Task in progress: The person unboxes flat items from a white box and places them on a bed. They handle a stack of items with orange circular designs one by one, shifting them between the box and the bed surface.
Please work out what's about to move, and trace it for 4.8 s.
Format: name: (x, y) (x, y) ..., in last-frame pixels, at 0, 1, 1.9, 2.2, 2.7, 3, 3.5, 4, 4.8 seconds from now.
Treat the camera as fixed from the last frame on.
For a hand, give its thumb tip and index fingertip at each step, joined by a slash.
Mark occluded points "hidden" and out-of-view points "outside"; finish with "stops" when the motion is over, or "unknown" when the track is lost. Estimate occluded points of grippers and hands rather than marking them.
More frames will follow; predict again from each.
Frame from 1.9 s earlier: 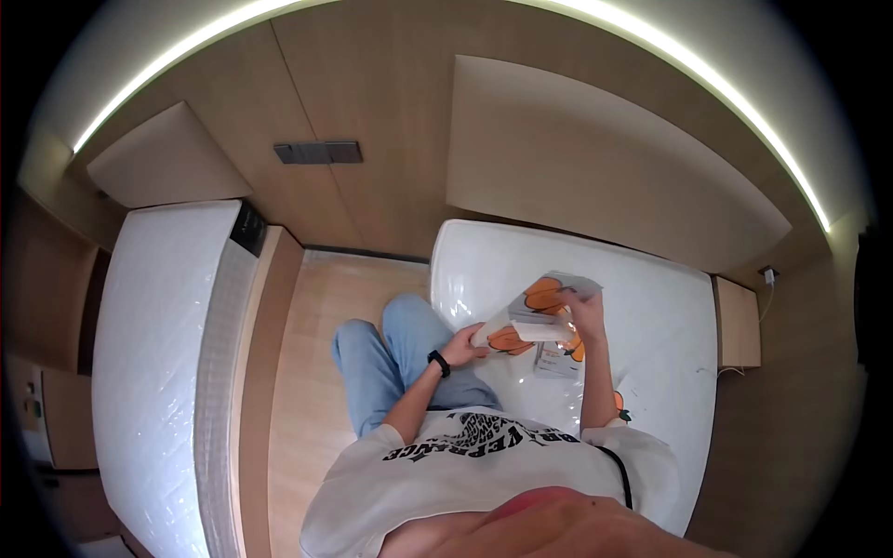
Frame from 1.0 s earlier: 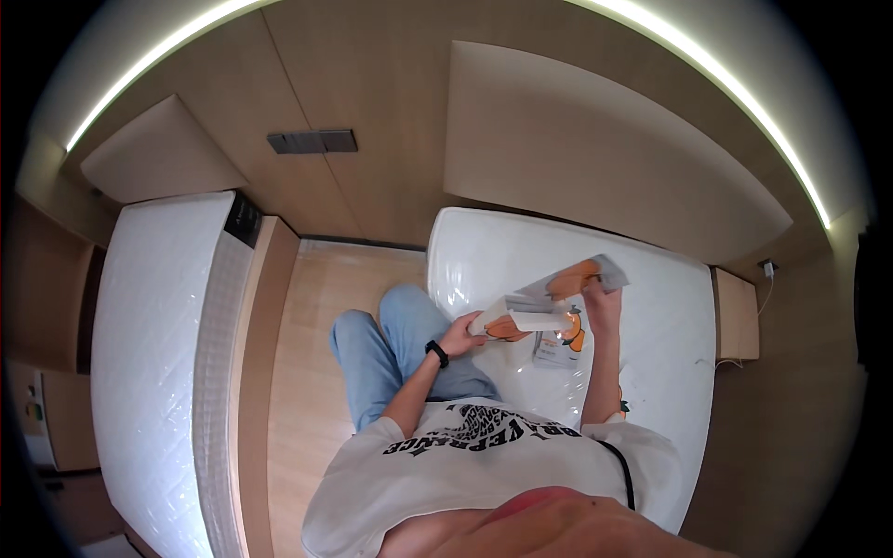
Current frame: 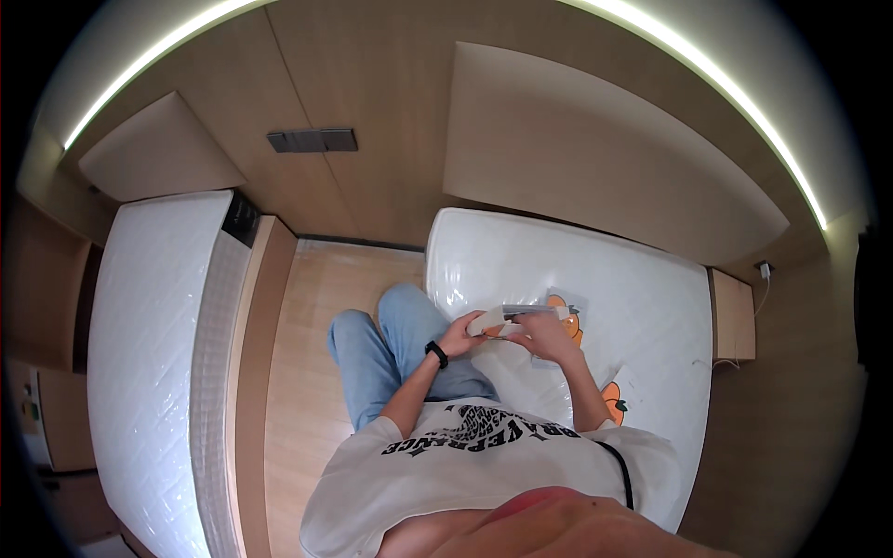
white box with orange fruit print: (511, 322) (489, 300) (494, 308) (492, 303) (501, 321) (503, 323) (504, 336) (501, 320) (487, 311)
left hand: (486, 340)/(489, 317) (469, 327)/(469, 305) (475, 325)/(473, 308) (472, 325)/(471, 307) (478, 333)/(482, 314) (480, 335)/(484, 315) (481, 340)/(487, 321) (478, 329)/(477, 314) (462, 322)/(458, 304)
right hand: (512, 336)/(516, 322) (493, 323)/(493, 300) (501, 315)/(507, 301) (503, 318)/(506, 296) (533, 317)/(525, 309) (533, 325)/(525, 313) (534, 341)/(529, 336) (535, 326)/(530, 319) (523, 325)/(519, 323)

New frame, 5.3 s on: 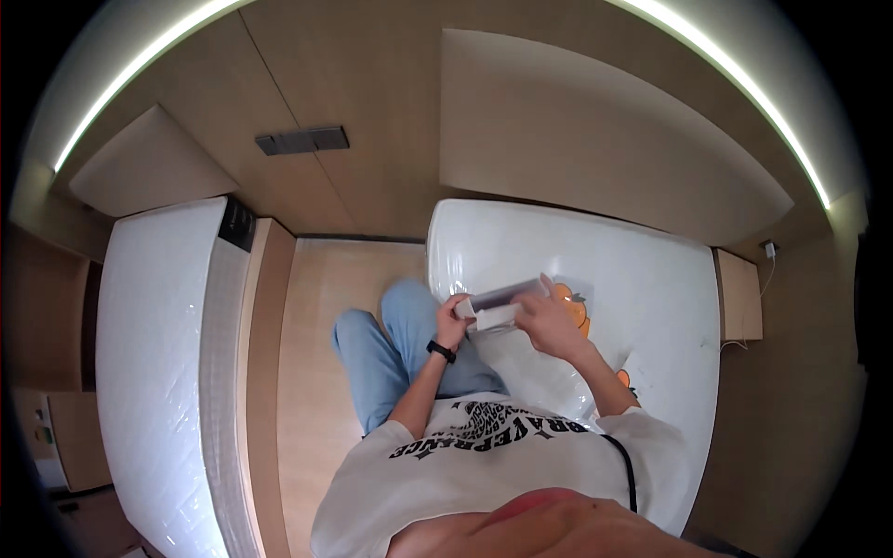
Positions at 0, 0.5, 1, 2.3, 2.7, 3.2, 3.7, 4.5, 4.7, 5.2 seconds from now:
white box with orange fruit print: (500, 306) (501, 318) (467, 267) (450, 263) (467, 295) (482, 321) (492, 329) (500, 313) (501, 314) (513, 321)
flat sachets with orange print: hidden hidden (480, 392) (480, 392) (480, 392) (480, 392) (480, 392) (499, 348) (497, 346) (511, 347)
left hand: (475, 318)/(471, 298) (477, 324)/(480, 309) (425, 263)/(426, 250) (411, 265)/(410, 252) (433, 297)/(433, 280) (478, 334)/(474, 315) (488, 345)/(492, 334) (481, 336)/(479, 323) stops
right hand: (531, 324)/(527, 323) (521, 345)/(515, 344) (533, 289)/(525, 293) (512, 285)/(512, 283) (513, 323)/(509, 321) (495, 345)/(492, 342) (508, 352)/(508, 351) (572, 303)/(556, 300) (570, 310)/(556, 309) (568, 309)/(560, 304)

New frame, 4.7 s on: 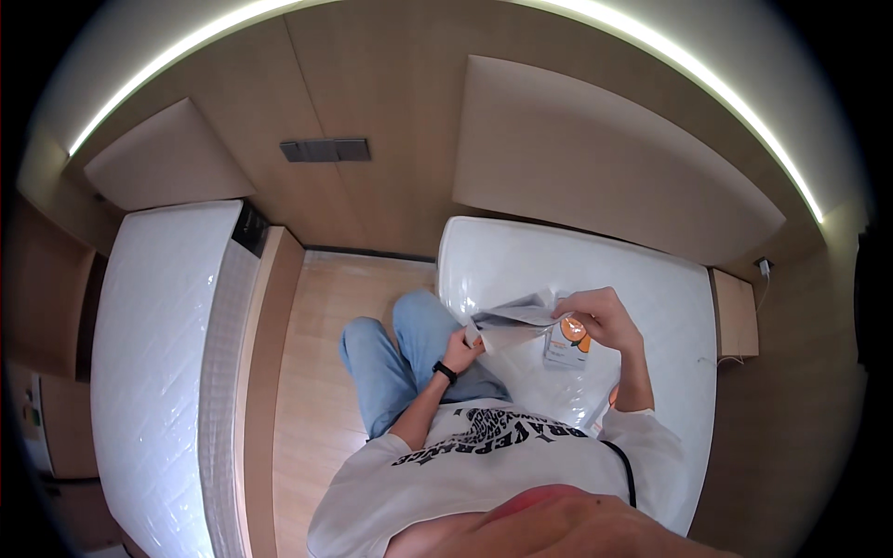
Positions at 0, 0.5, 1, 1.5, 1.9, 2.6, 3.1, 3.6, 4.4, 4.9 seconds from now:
white box with orange fruit print: (508, 325) (520, 332) (510, 338) (533, 331) (531, 324) (534, 326) (527, 326) stops
flat sachet with orange print: (568, 339) (568, 339) (568, 339) (568, 339) (569, 326) (556, 334) (544, 329) (545, 329) (606, 278) (550, 293)
left hand: (486, 345)/(484, 335) (492, 347)/(488, 335) (494, 352)/(492, 335) (503, 342)/(509, 319) (501, 337)/(499, 315) stops
right hand: (576, 315)/(563, 313) (573, 315)/(567, 310) (544, 329)/(540, 322) (570, 312)/(591, 296) (568, 335)/(603, 314) (558, 332)/(565, 316) (541, 335)/(549, 323) (550, 333)/(563, 313) (623, 287)/(631, 271) (559, 301)/(557, 293)

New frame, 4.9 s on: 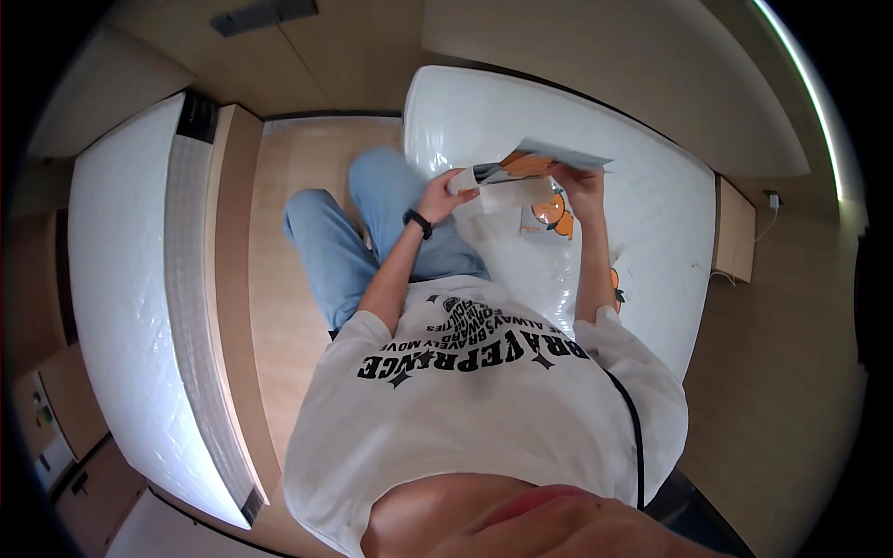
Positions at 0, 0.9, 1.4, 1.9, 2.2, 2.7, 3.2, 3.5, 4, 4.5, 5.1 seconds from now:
flat sachet with orange print: (547, 160) (525, 160) (512, 175) hidden hidden hidden hidden hidden hidden hidden hidden
bunch of sachets with orange print: (550, 212) (550, 212) (550, 212) (550, 212) (532, 236) (684, 127) (692, 183) (667, 143) (595, 156) (569, 144) hidden
right hand: (551, 167)/(549, 158) (529, 170)/(524, 164) (561, 162)/(559, 148) (543, 194)/(575, 169) (538, 206)/(543, 196) (625, 158)/(634, 144) (610, 164)/(630, 155) (612, 148)/(626, 126) (585, 162)/(600, 145) (549, 159)/(555, 148) (539, 168)/(537, 164)

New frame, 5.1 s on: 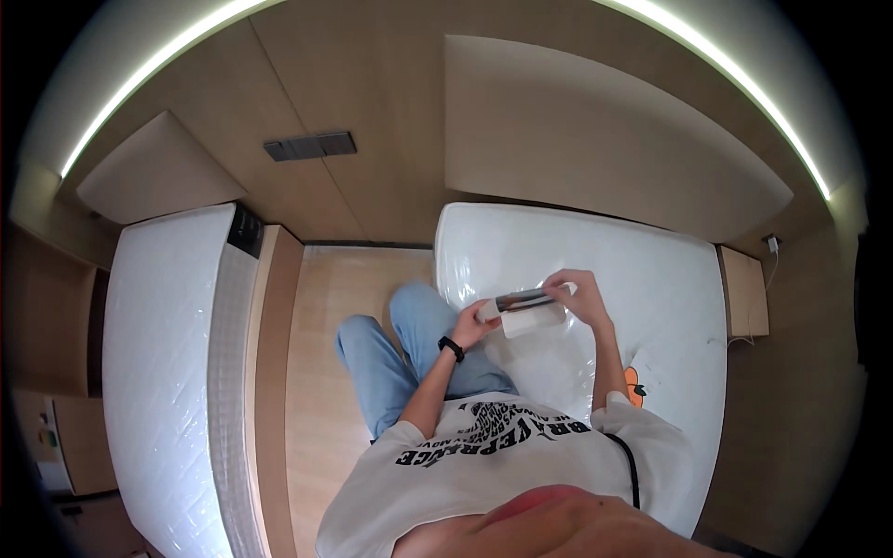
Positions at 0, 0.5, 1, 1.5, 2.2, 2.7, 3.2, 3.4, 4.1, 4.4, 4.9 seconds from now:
right hand: (549, 290)/(548, 287) (537, 303)/(534, 298) (533, 302)/(533, 299) (528, 301)/(532, 296) (534, 285)/(534, 282) (541, 280)/(538, 287) (543, 280)/(539, 287) (548, 278)/(543, 284) (560, 277)/(554, 281) (565, 270)/(558, 274) (571, 252)/(569, 264)

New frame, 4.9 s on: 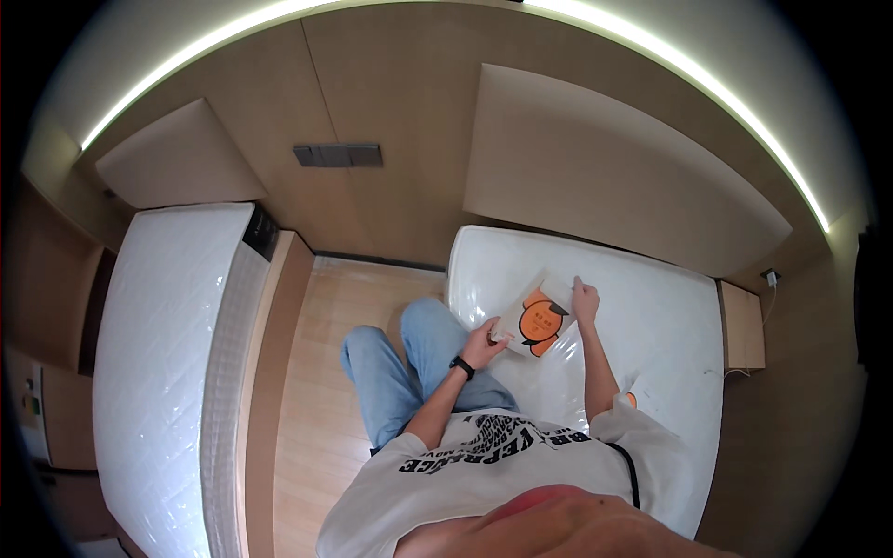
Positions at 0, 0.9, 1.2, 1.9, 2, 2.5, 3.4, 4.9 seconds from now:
white box with orange fruit print: (534, 317) (511, 323) (506, 322) (513, 325) (513, 324) (512, 323) (514, 324) (502, 323)
left hand: (502, 339)/(500, 321) (486, 319)/(470, 299) (476, 314)/(468, 299) (479, 315)/(474, 299) (478, 314)/(474, 298) (474, 313)/(471, 298) (466, 311)/(474, 303) (482, 316)/(466, 295)
right hand: (575, 277)/(573, 289) (547, 307)/(546, 319) (542, 308)/(550, 315) (545, 313)/(550, 322) (545, 313)/(553, 321) (542, 312)/(551, 320) (541, 319)/(545, 326) (533, 317)/(547, 311)

